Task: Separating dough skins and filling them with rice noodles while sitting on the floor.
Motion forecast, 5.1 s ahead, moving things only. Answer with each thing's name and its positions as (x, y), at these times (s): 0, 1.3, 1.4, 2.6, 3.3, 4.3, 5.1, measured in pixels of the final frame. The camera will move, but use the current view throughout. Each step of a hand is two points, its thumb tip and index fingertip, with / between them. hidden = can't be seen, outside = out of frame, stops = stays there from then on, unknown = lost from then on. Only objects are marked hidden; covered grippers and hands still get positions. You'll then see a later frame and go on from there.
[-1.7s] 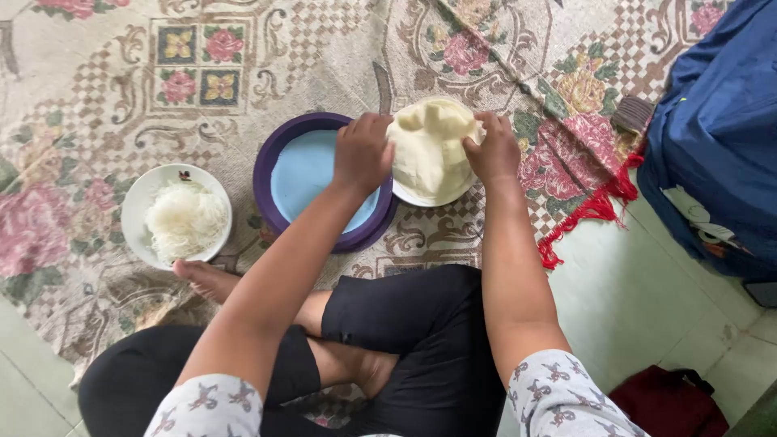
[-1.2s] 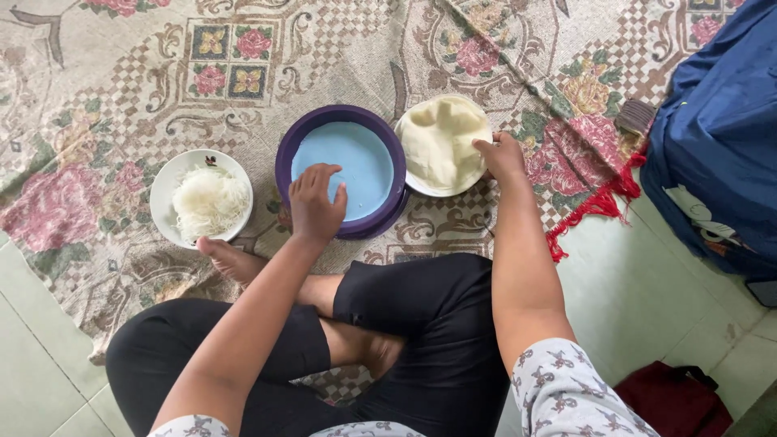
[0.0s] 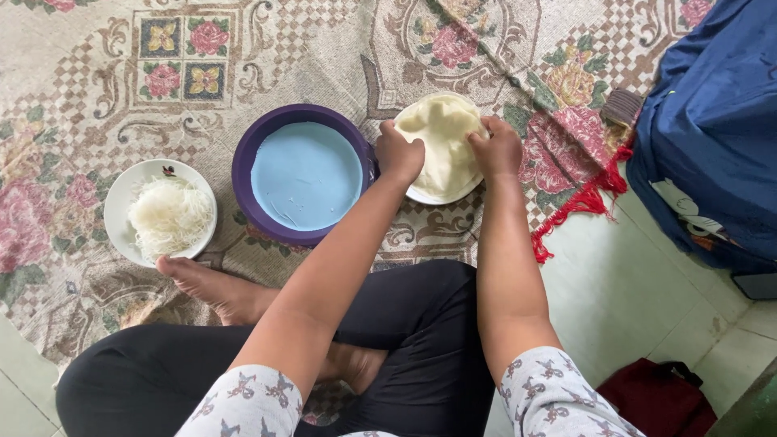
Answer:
deep purple basin with blue lining: (301, 172) (301, 172) (301, 172) (301, 172) (301, 172) (301, 172) (326, 164)
white bowl with flower motif: (160, 212) (160, 212) (160, 212) (160, 212) (160, 212) (168, 224) (116, 228)
left hand: (415, 142)/(394, 124) (418, 179)/(415, 164) (420, 178)/(416, 162) (396, 216)/(390, 188) (255, 277)/(253, 249) (145, 234)/(149, 230) (73, 214)/(27, 194)
right hand: (468, 138)/(479, 124) (464, 147)/(479, 125) (463, 149)/(481, 124) (462, 132)/(471, 94) (369, 175)/(355, 152) (214, 222)/(246, 203) (374, 187)/(386, 169)

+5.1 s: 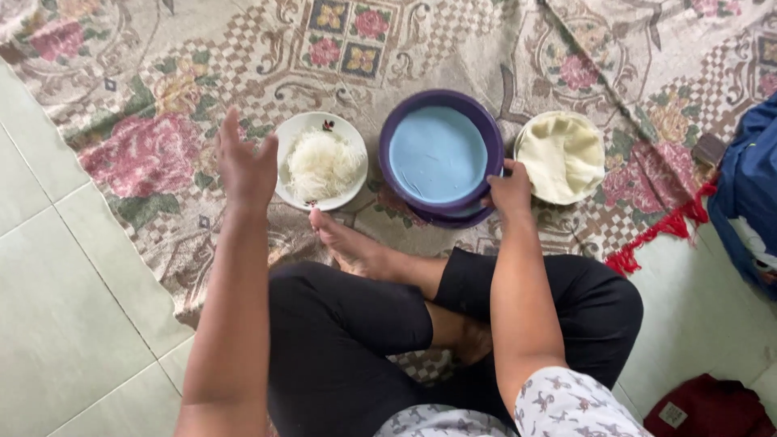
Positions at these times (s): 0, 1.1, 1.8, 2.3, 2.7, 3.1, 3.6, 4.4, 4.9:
deep purple basin with blue lining: (441, 151) (458, 76) (427, 90) stops
shallow purple plate with blue lining: (448, 217) (432, 184) (428, 193) (437, 244) stops
white bowl with flower motif: (318, 160) (318, 160) (318, 160) (308, 159) (315, 154) (370, 151) (435, 193) (426, 191) (426, 191)
clump of white rice noodles: (323, 164) (323, 164) (323, 164) (313, 165) (322, 159) (375, 155) (435, 194) stops
left hand: (271, 137)/(236, 112) (376, 197)/(370, 182) (380, 199)/(373, 198) (269, 156)/(258, 146) (268, 146)/(272, 158) (312, 137)/(309, 147) (393, 192)/(380, 193) (407, 183)/(388, 166) (417, 208)/(409, 217)
right hand: (492, 176)/(503, 163) (487, 124)/(501, 120) (466, 130)/(482, 123) (408, 136)/(407, 122) (361, 141)/(364, 141) (421, 139)/(419, 136) (479, 170)/(476, 173) (461, 155)/(457, 154) (468, 160)/(461, 173)

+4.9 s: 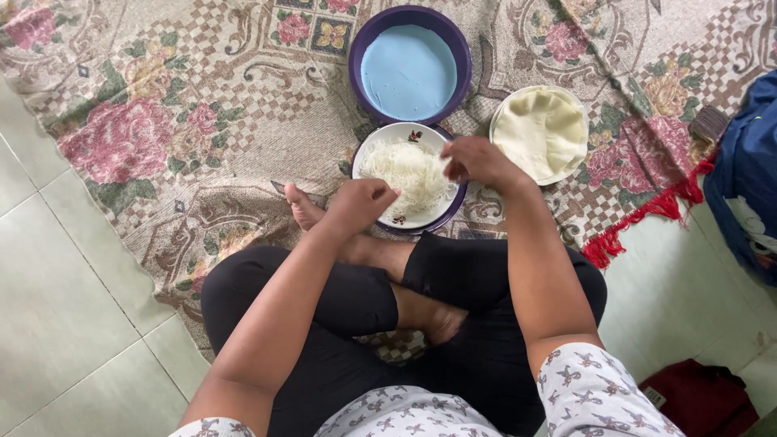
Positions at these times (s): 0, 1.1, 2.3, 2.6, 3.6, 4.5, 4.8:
clump of white rice noodles: (409, 176) (406, 176) (402, 176) (399, 178) (391, 180) (398, 167) (403, 175)
left hand: (394, 194)/(387, 203) (387, 182)/(384, 167) (374, 153)/(363, 154) (384, 153)/(367, 158) (391, 156)/(384, 168) (404, 190)/(383, 154) (409, 217)/(393, 165)
right hand: (446, 142)/(441, 155) (431, 159)/(430, 172) (426, 161)/(432, 148) (406, 162)/(417, 149) (383, 207)/(399, 159) (405, 176)/(408, 161) (399, 182)/(400, 163)

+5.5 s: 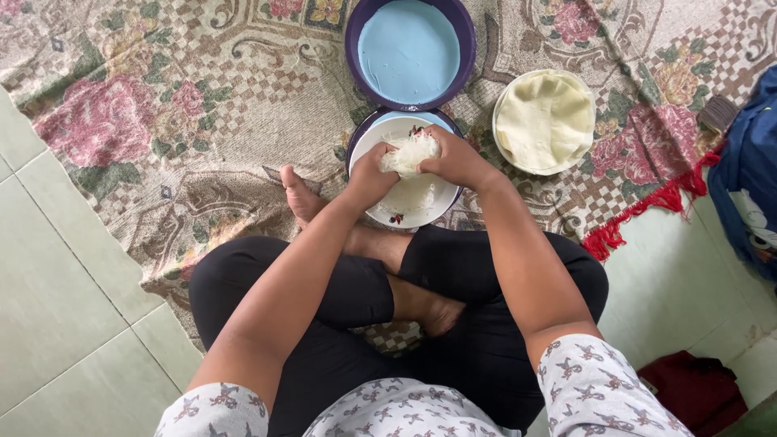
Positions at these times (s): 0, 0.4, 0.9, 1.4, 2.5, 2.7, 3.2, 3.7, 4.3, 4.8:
left hand: (399, 174)/(398, 155) (395, 170)/(403, 149) (403, 164)/(405, 144) (405, 160)/(403, 137) (392, 192)/(397, 138) (393, 183)/(396, 144) (410, 177)/(398, 136) (421, 187)/(410, 146) (395, 176)/(393, 147) (415, 170)/(404, 147)
right hand: (420, 165)/(418, 139) (418, 185)/(406, 134) (410, 175)/(407, 154) (406, 165)/(407, 142) (400, 195)/(409, 143) (395, 185)/(411, 150) (410, 168)/(404, 143) (412, 172)/(408, 143) (409, 178)/(404, 134) (415, 160)/(412, 136)

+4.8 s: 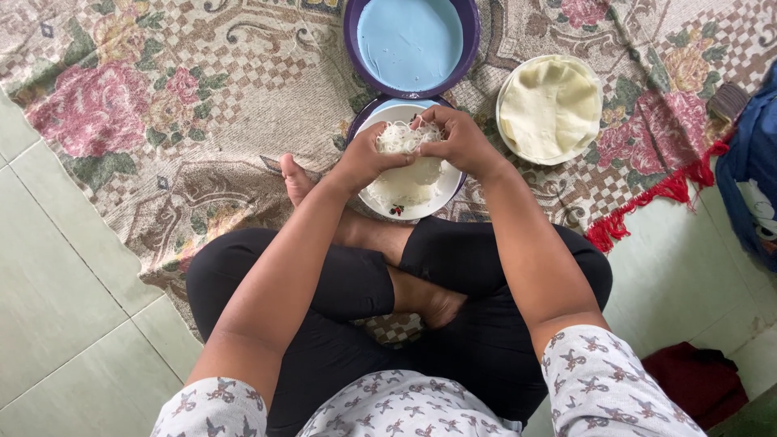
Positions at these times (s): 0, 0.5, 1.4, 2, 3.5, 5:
left hand: (419, 162)/(407, 138) (411, 151)/(400, 124) (398, 156)/(399, 119) (393, 171)/(398, 140) (385, 142)/(388, 122) (370, 151)/(391, 129)
right hand: (419, 152)/(415, 127) (433, 159)/(422, 130) (434, 144)/(429, 129) (432, 147)/(432, 128) (401, 204)/(387, 194) (409, 135)/(410, 110)

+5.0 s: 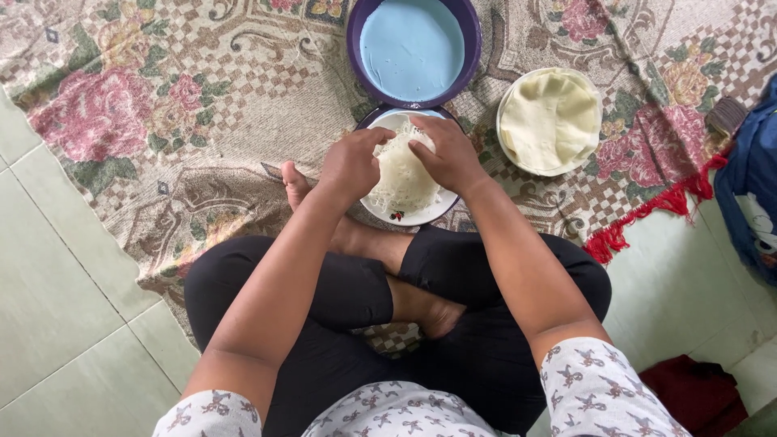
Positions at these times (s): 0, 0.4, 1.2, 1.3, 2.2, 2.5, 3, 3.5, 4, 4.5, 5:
clump of white rice noodles: (402, 171) (401, 174) (411, 167) (412, 166) (407, 170) (405, 167) (411, 165) (411, 157) (407, 165) stops
left hand: (371, 159)/(391, 138) (376, 162)/(384, 146) (393, 186)/(380, 183) (395, 172)/(383, 161) (394, 142)/(370, 147) (390, 144)/(377, 140) (404, 146)/(391, 132) (400, 147)/(392, 123) (394, 154)/(385, 145) (403, 149)/(381, 134) (394, 139)/(388, 128)
right hand: (410, 144)/(411, 119) (398, 154)/(399, 129) (431, 135)/(424, 125) (433, 135)/(425, 125) (416, 139)/(411, 136) (416, 137)/(409, 138) (419, 131)/(413, 137) (428, 121)/(416, 123) (419, 143)/(421, 141) (399, 153)/(405, 134) (410, 137)/(410, 138)

